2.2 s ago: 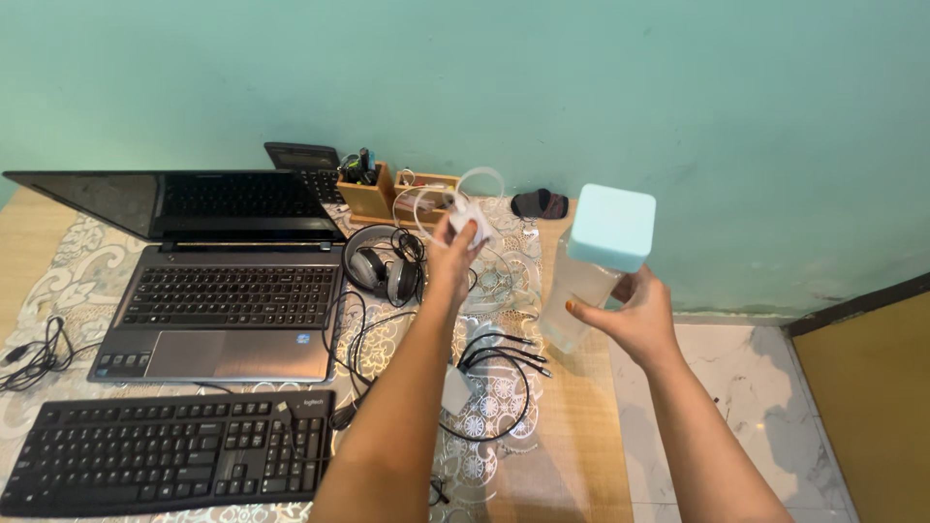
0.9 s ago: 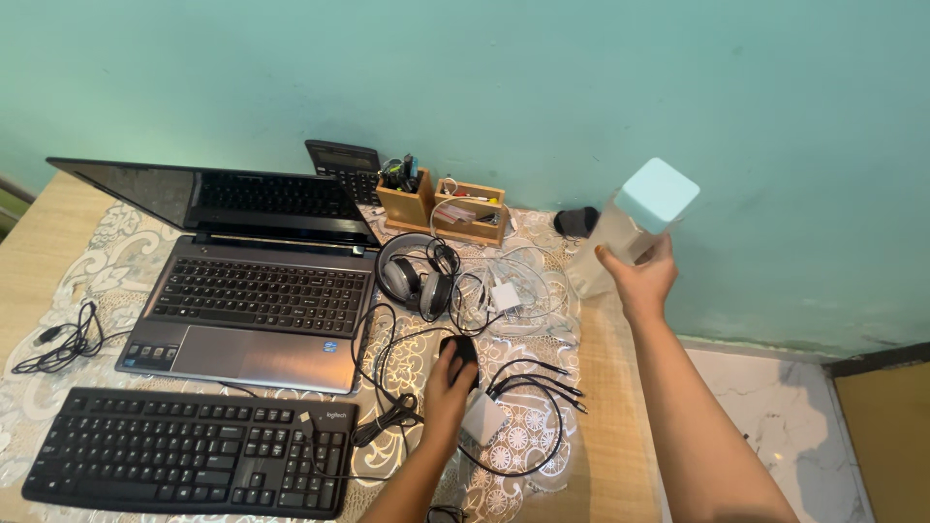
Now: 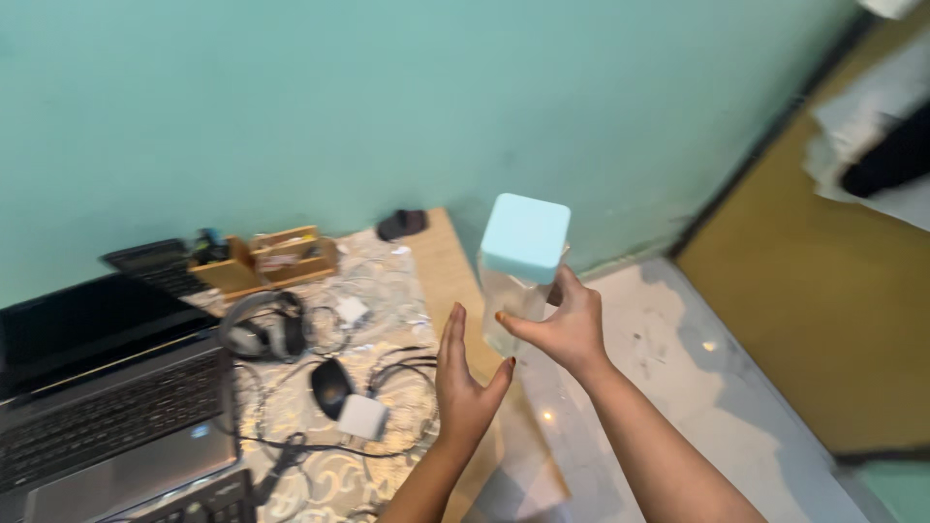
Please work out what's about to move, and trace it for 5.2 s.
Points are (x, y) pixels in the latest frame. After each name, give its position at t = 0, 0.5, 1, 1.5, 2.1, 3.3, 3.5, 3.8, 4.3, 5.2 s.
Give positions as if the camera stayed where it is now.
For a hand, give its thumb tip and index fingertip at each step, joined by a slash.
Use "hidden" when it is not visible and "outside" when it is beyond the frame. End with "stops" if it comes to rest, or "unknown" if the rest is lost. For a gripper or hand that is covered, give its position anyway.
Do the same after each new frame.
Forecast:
clear bottle with light blue lid: (519, 270) (700, 469) outside hidden hidden hidden hidden hidden hidden hidden
left hand: (508, 363)/(459, 311) (676, 497)/(602, 444) outside unknown
right hand: (502, 316)/(530, 271) (671, 504)/(667, 417) outside unknown

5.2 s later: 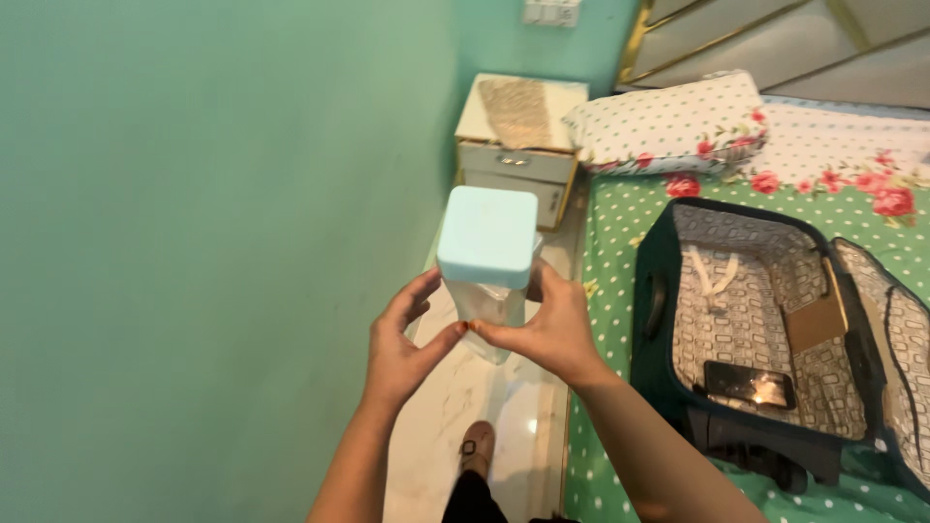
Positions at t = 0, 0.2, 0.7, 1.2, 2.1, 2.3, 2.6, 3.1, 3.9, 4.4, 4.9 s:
clear bottle with light blue lid: (488, 270) (512, 178) (549, 63) (546, 51) (538, 106) stops
black smartphone: (748, 385) (748, 385) (748, 385) (748, 385) (748, 385) (748, 385) (748, 385) (748, 385) (753, 430) (738, 432) (727, 371)
left hand: (460, 327)/(434, 272) (495, 233)/(483, 180) (560, 114)/(539, 93) (556, 84)/(536, 76) (545, 135)/(524, 126) (546, 134)/(518, 122) (542, 141)/(507, 129) (639, 232)/(650, 218) (683, 356)/(692, 359) (670, 361)/(675, 363) (700, 362)/(706, 364)
right hand: (475, 323)/(501, 267) (499, 241)/(525, 204) (537, 128)/(552, 102) (543, 102)/(552, 84) (539, 139)/(547, 121) (558, 149)/(568, 133) (588, 162)/(600, 153) (673, 244)/(684, 245) (731, 426)/(743, 453) (725, 421)/(732, 447) (702, 375)/(713, 387)

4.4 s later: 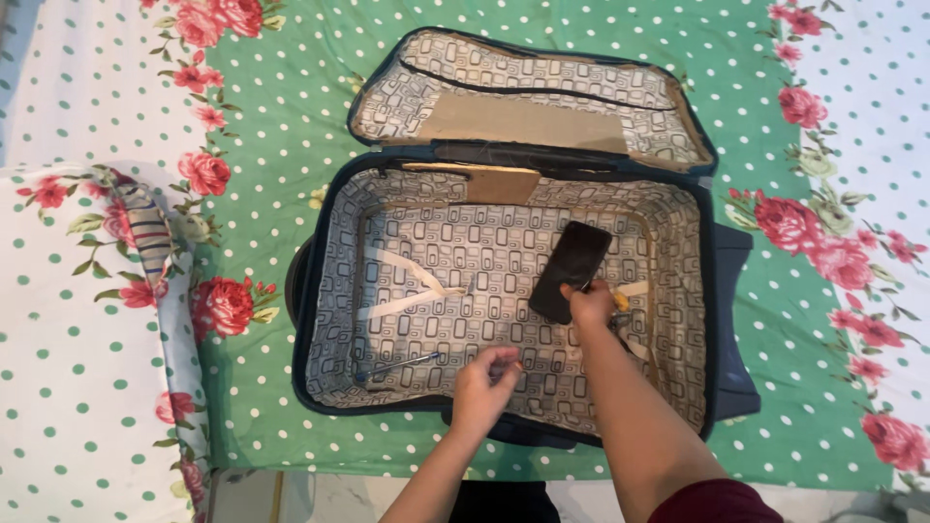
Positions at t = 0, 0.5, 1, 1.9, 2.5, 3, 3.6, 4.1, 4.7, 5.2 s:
black smartphone: (570, 272) (539, 314) (577, 356) (680, 464) (191, 516) outside outside outside outside hidden
left hand: (515, 365)/(511, 353) (523, 339)/(513, 321) (547, 369)/(545, 347) (592, 407)/(605, 379) (260, 461)/(275, 437) outside outside outside (345, 405)/(336, 383) (480, 372)/(484, 351)
right hand: (555, 280)/(580, 272) (539, 336)/(549, 320) (577, 359)/(577, 333) (677, 372)/(651, 350) (364, 373)/(348, 374) (178, 471)/(176, 462) outside/(135, 520) outside/(125, 515) (408, 310)/(401, 309) (645, 295)/(654, 293)

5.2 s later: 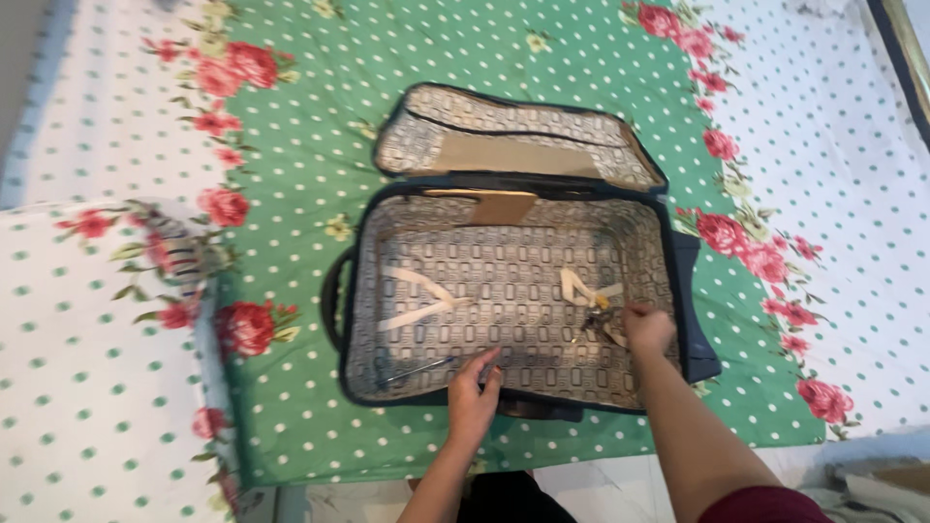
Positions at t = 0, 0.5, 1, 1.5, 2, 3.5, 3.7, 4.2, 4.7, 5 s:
bunch of keys: (600, 324) (587, 325) (582, 329) (591, 305) (693, 345) outside outside outside outside outside
left hand: (495, 371)/(497, 353) (501, 382)/(503, 363) (503, 381)/(502, 361) (516, 387)/(516, 366) (678, 389)/(664, 316) outside outside outside outside outside
right hand: (622, 299)/(629, 297) (593, 329)/(582, 308) (584, 318)/(584, 317) (589, 310)/(596, 310) (696, 324)/(684, 312) outside outside outside outside outside

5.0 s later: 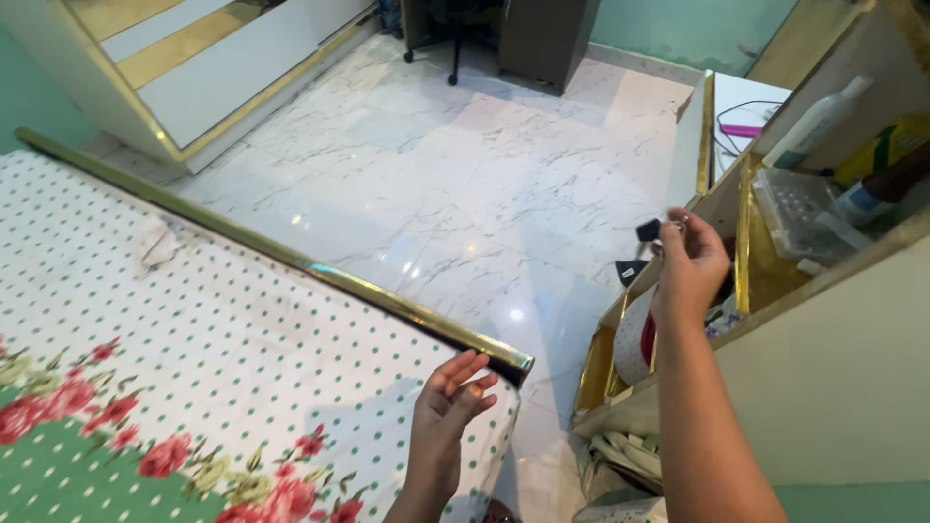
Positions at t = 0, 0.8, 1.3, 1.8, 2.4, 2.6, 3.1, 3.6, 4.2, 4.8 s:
bunch of keys: (655, 234) (762, 261) (770, 258) (780, 255) hidden hidden hidden hidden hidden hidden
left hand: (476, 386)/(472, 355) (551, 352)/(547, 334) (532, 361)/(530, 342) (508, 365)/(502, 346) outside outside outside outside outside outside
right hand: (669, 224)/(674, 212) (757, 263)/(763, 254) (763, 265)/(766, 262) (671, 215)/(683, 205) (283, 487)/(268, 458) outside outside outside outside outside

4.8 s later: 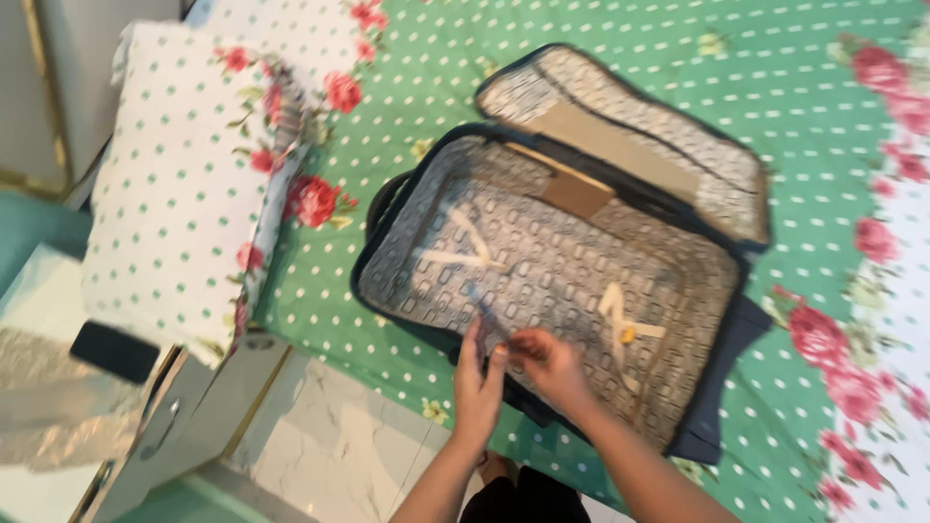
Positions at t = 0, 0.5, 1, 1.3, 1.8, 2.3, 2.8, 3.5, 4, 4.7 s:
blue pen: (490, 314) (532, 351) (535, 375) (552, 364) (496, 373) (501, 367) (558, 238) (777, 126) outside hidden
dark teal suitcase: (552, 291) (541, 294) (543, 297) (544, 288) (553, 291) (557, 290) (620, 344) (744, 368) outside outside
left hand: (499, 350)/(481, 323) (523, 348)/(529, 344) (525, 374)/(529, 369) (531, 350)/(538, 339) (475, 339)/(491, 330) (484, 327)/(501, 325) (540, 200)/(535, 193) (741, 106)/(737, 92) outside outside
right hand: (512, 353)/(512, 333) (770, 211)/(788, 212) (753, 221)/(765, 198) (768, 236)/(788, 208) (748, 310)/(751, 273) (747, 472)/(757, 447) (830, 514)/(832, 497) (868, 502)/(871, 484) outside outside

